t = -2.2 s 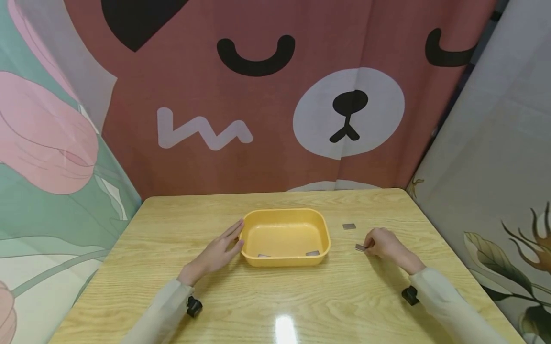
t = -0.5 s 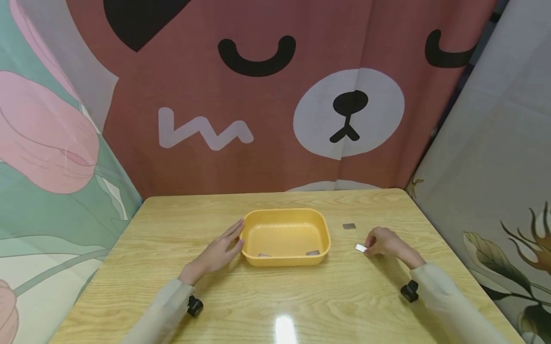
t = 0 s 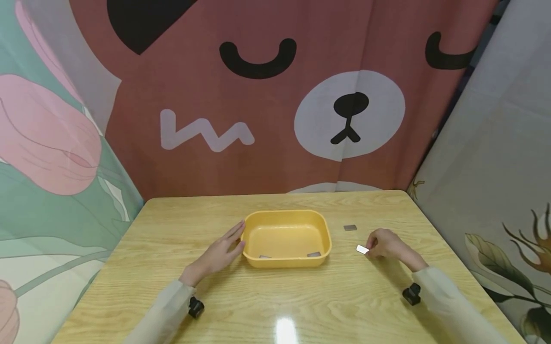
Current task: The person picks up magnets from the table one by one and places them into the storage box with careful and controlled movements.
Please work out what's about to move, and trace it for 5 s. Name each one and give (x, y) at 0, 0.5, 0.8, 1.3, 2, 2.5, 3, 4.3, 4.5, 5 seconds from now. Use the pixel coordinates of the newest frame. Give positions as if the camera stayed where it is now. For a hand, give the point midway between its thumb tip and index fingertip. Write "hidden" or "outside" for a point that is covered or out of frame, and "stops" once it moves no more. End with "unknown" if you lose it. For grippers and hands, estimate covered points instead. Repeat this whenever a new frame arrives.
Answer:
small rectangular silver magnet: (362, 249) (362, 250) (362, 249) (361, 250) (360, 249) (359, 249) (357, 246) (351, 238) (350, 237) (348, 231)
right hand: (371, 254) (371, 253) (371, 253) (370, 254) (370, 252) (367, 250) (366, 247) (359, 237) (359, 236) (356, 231)

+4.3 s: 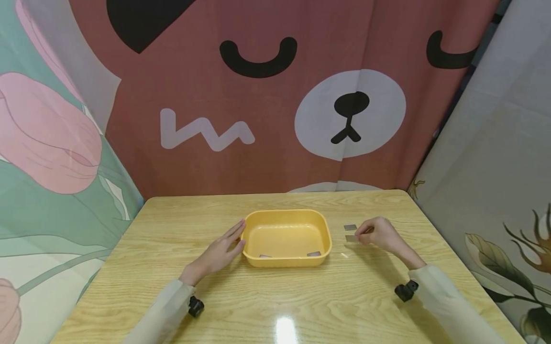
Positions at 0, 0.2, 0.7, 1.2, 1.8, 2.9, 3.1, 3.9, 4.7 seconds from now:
small rectangular silver magnet: (351, 238) (350, 237) (348, 231) (345, 227) (337, 223) (327, 222) (324, 222) (314, 224) (308, 224)
right hand: (359, 237) (359, 236) (356, 231) (353, 226) (345, 221) (334, 220) (331, 219) (322, 221) (311, 221)

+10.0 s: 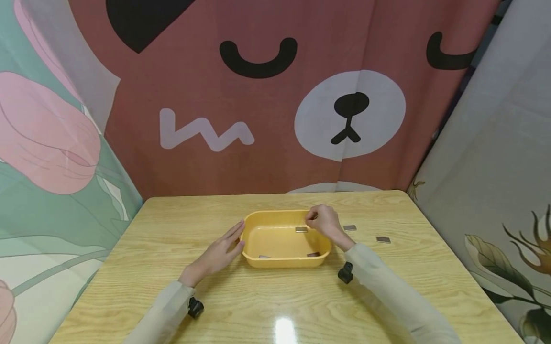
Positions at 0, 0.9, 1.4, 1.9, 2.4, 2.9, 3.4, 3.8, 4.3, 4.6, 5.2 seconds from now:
right hand: (309, 222) (311, 222) (314, 223) (318, 224) (322, 224) (325, 223) (328, 224) (331, 224) (336, 226) (338, 226) (346, 229)

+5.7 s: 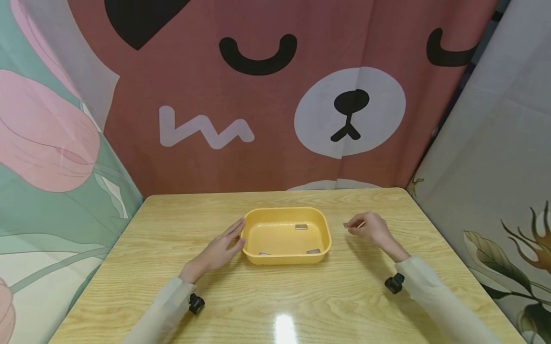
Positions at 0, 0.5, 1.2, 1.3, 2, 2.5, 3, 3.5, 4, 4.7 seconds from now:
right hand: (350, 228) (356, 229) (367, 231) (368, 231) (378, 231) (386, 233) (387, 237) (387, 239) stops

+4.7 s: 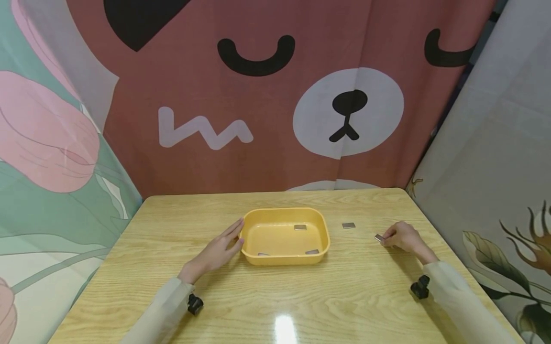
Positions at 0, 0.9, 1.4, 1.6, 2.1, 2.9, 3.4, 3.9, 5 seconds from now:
small rectangular silver magnet: (380, 238) (379, 238) (378, 238) (378, 238) (375, 238) (371, 232) (368, 228) (362, 226) (348, 223)
right hand: (387, 243) (386, 243) (385, 243) (384, 242) (382, 240) (378, 233) (374, 229) (368, 226) (353, 221)

